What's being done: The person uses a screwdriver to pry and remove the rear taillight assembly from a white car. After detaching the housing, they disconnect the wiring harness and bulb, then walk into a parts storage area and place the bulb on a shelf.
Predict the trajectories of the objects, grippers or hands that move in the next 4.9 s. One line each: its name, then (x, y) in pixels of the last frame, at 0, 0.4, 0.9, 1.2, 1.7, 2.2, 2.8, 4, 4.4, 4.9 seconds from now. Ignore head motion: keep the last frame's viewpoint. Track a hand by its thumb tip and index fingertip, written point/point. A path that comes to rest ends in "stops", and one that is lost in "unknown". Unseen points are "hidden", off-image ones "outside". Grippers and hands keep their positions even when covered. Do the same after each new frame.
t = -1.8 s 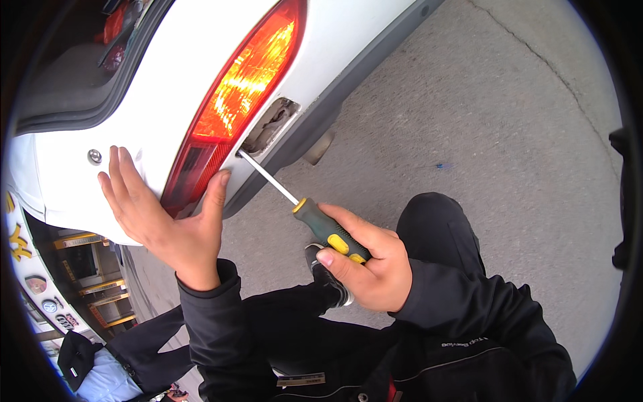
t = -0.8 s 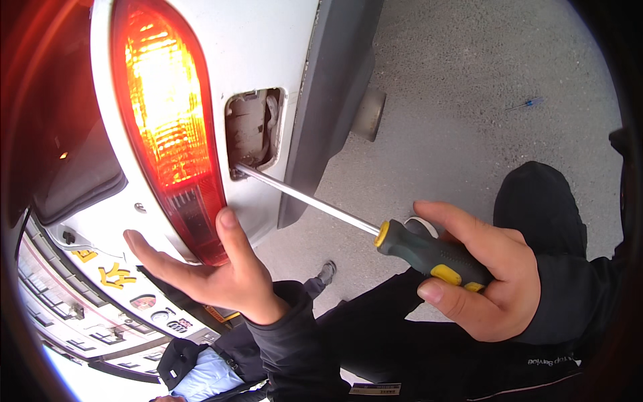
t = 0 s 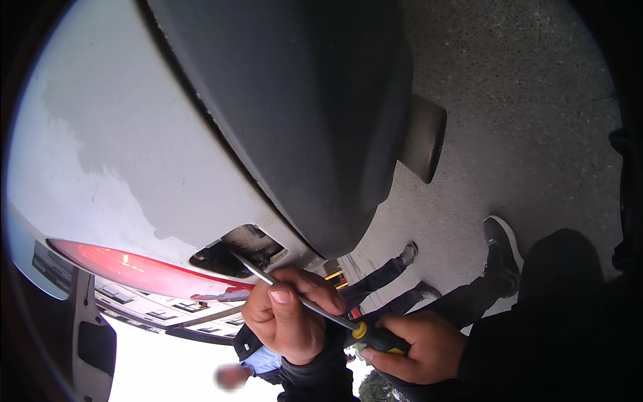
green and yellow screwdriver: (356, 329) (349, 328) (366, 336) (451, 328) (399, 326) (367, 345) (352, 347) (338, 342) (338, 338) (376, 366)
left hand: (270, 289)/(306, 286) (268, 291)/(311, 288) (270, 287)/(317, 284) (281, 285)/(317, 266) (253, 288)/(294, 261) (246, 289)/(288, 277) (244, 297)/(293, 279) (258, 299)/(300, 282) (261, 298)/(305, 279) (244, 286)/(307, 273)
right hand: (364, 357)/(377, 343) (351, 361)/(366, 347) (364, 361)/(382, 347) (489, 342)/(493, 317) (422, 357)/(434, 326) (386, 377)/(381, 355) (355, 376)/(367, 346) (339, 370)/(347, 333) (338, 364)/(341, 337) (392, 401)/(409, 383)

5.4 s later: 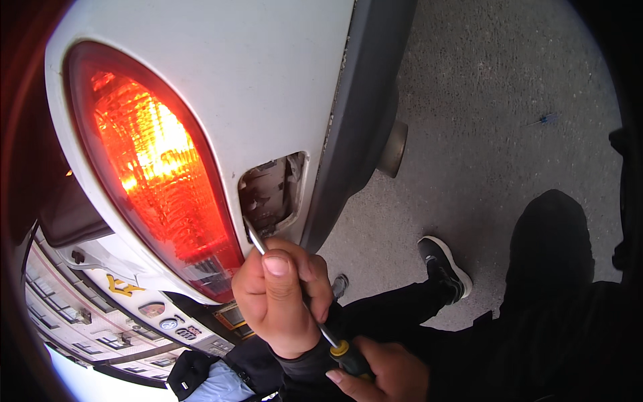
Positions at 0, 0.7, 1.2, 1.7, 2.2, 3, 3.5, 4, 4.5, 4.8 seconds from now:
green and yellow screwdriver: (338, 347) (355, 335) (383, 284) (329, 323) (328, 322) (331, 299) (324, 296) (316, 294) (307, 292) (304, 291)
left hand: (260, 254)/(307, 274) (276, 240)/(316, 260) (265, 232)/(320, 241) (275, 265)/(312, 269) (281, 264)/(316, 270) (342, 295)/(344, 263) (338, 296)/(339, 260) (331, 296)/(334, 265) (323, 294)/(327, 270) (316, 290)/(325, 265)
right hand: (334, 376)/(339, 358) (344, 361)/(359, 351) (399, 321)/(418, 305) (322, 349)/(329, 324) (321, 353)/(328, 329) (283, 225)/(267, 182) (285, 202)/(285, 185) (284, 202)/(285, 187) (283, 204)/(282, 186) (284, 204)/(292, 195)

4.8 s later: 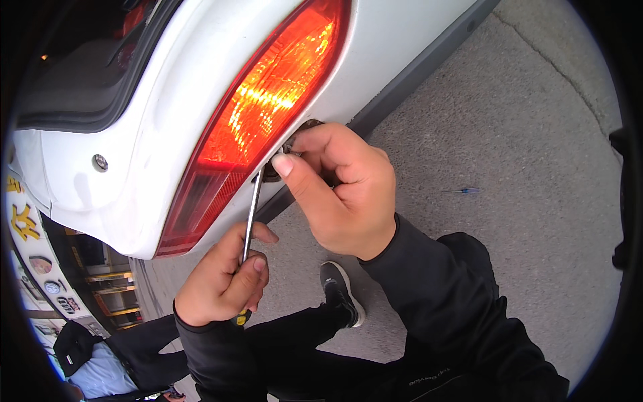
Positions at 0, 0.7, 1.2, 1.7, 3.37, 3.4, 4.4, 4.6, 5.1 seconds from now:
green and yellow screwdriver: (244, 261) (333, 259) (336, 295) (300, 261) (327, 265) (334, 263) (261, 274) (306, 263) (273, 240)
left hand: (257, 262)/(270, 241) (340, 252)/(351, 241) (348, 301)/(356, 290) (309, 254)/(321, 235) (329, 263)/(339, 224) (343, 262)/(352, 220) (269, 283)/(275, 250) (321, 261)/(327, 230) (284, 235)/(294, 203)
right hand: (285, 162)/(291, 158) (294, 155)/(305, 150) (294, 155)/(295, 148) (294, 154)/(296, 147) (304, 163)/(316, 146) (306, 162)/(320, 147) (323, 163)/(360, 154) (326, 161)/(364, 153) (326, 166)/(360, 158)

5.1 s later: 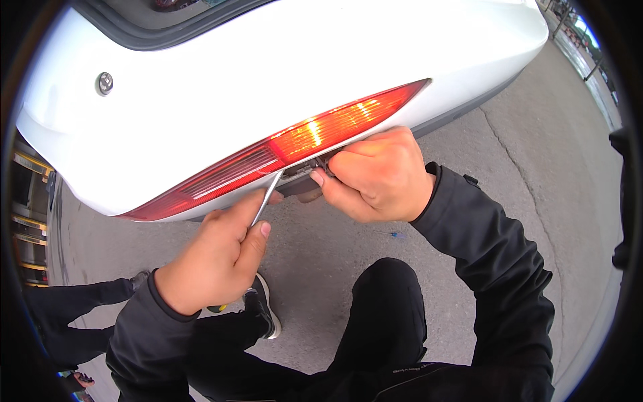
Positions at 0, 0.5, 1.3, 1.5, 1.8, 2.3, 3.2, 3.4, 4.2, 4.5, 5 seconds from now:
green and yellow screwdriver: (251, 227) (249, 217) (270, 197) (268, 204) (250, 264) (319, 315) (310, 306) (344, 318) (289, 279) (300, 265) (313, 250)
small dark plastic part: (323, 164) (336, 162) (356, 146) (364, 165) (344, 162) (228, 224) (206, 278) stops
left hand: (265, 225)/(279, 200) (254, 228)/(267, 206) (263, 222)/(277, 189) (248, 235)/(264, 203) (258, 274)/(269, 250) (288, 328)/(289, 328) (335, 319)/(341, 322) (317, 296)/(323, 270) (220, 162)/(142, 19) (201, 150)/(119, 31) (201, 170)/(136, 34)
right hand: (325, 177)/(354, 179) (333, 175)/(366, 180) (330, 167)/(362, 173) (350, 184)/(380, 181) (349, 191)/(384, 178) (160, 259)/(193, 327) (326, 371)/(309, 318) (367, 333)/(366, 308) (339, 310)/(314, 276) (348, 306)/(320, 267) (368, 310)/(331, 267)

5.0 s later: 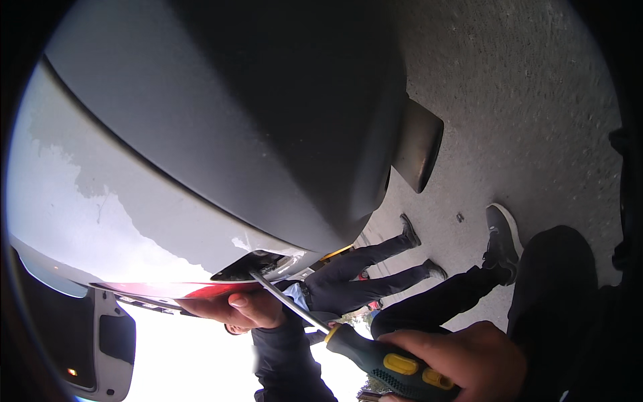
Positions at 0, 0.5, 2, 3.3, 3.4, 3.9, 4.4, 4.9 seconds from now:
green and yellow screwdriver: (332, 335) (336, 335) (340, 323) (322, 328) (320, 330) (327, 321) (331, 323) (321, 326)
left hand: (232, 299)/(172, 294) (236, 299)/(170, 283) (253, 285)/(169, 284) (258, 273)/(167, 288) (255, 276)/(169, 286) (259, 276)/(170, 289) (256, 279)/(172, 290) (255, 280)/(171, 290)
right hand: outside/(383, 344) (412, 356)/(393, 335) (404, 349)/(375, 343) (381, 359)/(354, 345) (383, 355)/(351, 346) (382, 379)/(366, 320) (395, 350)/(368, 342) (371, 379)/(354, 341)

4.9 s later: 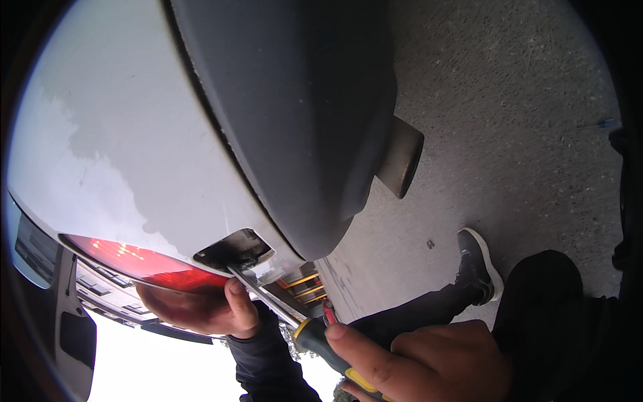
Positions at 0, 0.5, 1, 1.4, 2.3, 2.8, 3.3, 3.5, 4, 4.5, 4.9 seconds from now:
green and yellow screwdriver: (302, 328) (311, 319) (308, 321) (385, 286) (388, 264) (366, 282) (377, 274) (380, 270) (377, 274) (366, 281) (378, 264)
left hand: (231, 280)/(139, 284) (229, 279)/(139, 283) (232, 282)/(137, 287) (241, 338)/(185, 327) (321, 257)/(358, 242) (296, 257)/(323, 241) (300, 254)/(332, 232) (296, 254)/(329, 232) (296, 258)/(326, 237) (313, 249)/(333, 233) (305, 244)/(335, 225)
right hand: (358, 385)/(340, 341) (378, 357)/(350, 336) (384, 370)/(376, 381) (434, 336)/(400, 362) (461, 327)/(476, 291) (450, 350)/(432, 297) (455, 342)/(455, 264) (435, 318)/(462, 275) (440, 331)/(454, 273) (477, 337)/(411, 339) (461, 323)/(465, 279)

